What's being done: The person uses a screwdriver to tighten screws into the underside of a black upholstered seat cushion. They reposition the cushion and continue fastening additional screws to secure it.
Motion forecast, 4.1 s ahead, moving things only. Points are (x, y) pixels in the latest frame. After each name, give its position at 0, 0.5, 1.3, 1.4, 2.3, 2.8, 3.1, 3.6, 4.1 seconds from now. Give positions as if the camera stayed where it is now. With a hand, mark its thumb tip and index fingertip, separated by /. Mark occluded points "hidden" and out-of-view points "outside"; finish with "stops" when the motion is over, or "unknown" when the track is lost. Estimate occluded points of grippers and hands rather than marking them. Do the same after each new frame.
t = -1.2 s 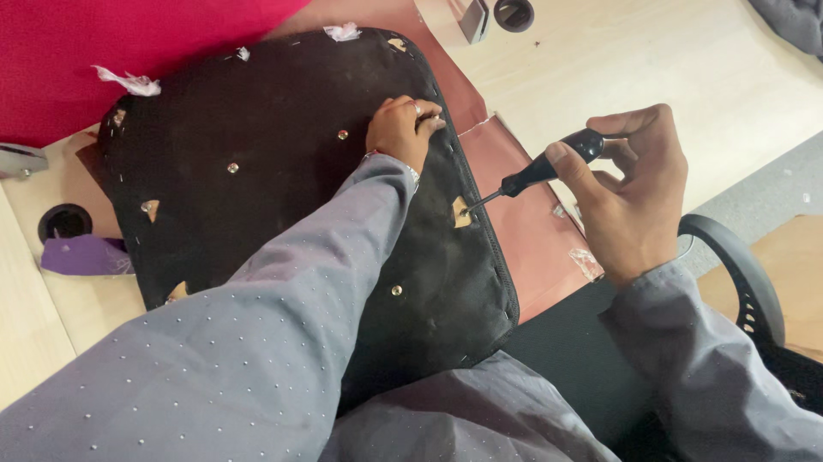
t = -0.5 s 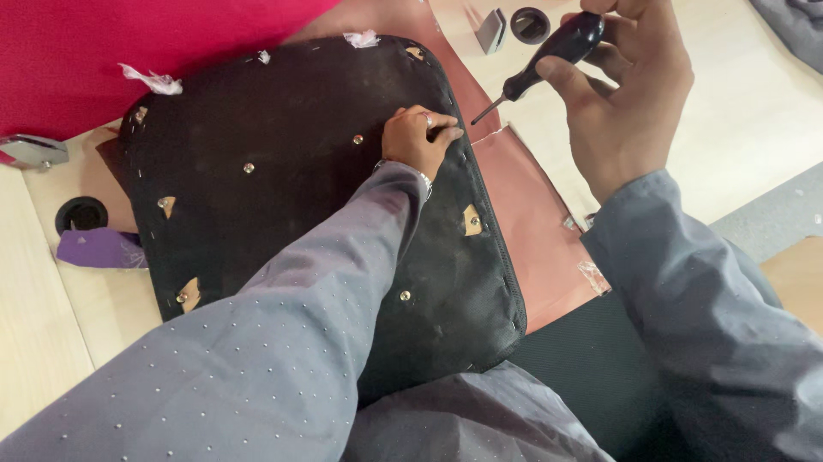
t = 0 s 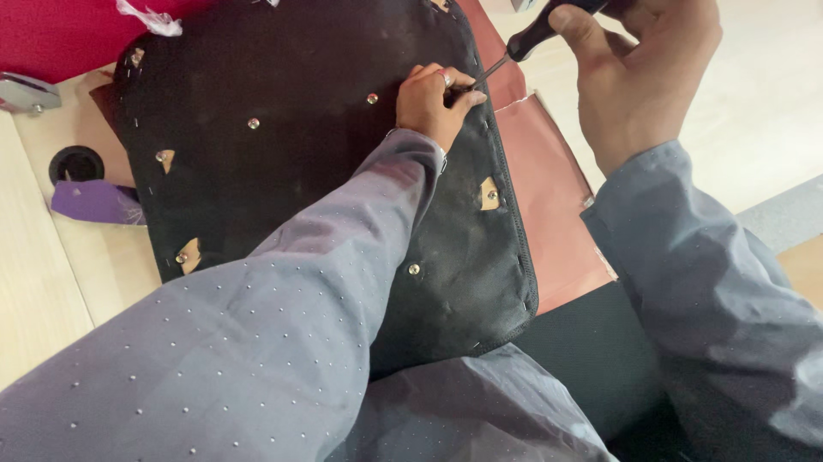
black-handled screwdriver: (530, 37) (525, 32) (514, 32) (517, 24) (495, 24) (511, 15) (501, 24) stops
left hand: (484, 97)/(472, 87) (481, 98)/(469, 89) (478, 101)/(466, 92) (476, 110)/(464, 92) (467, 256)/(451, 141) stops
right hand: (563, 22)/outside (564, 16)/outside (534, 0)/outside outside outside outside outside outside outside

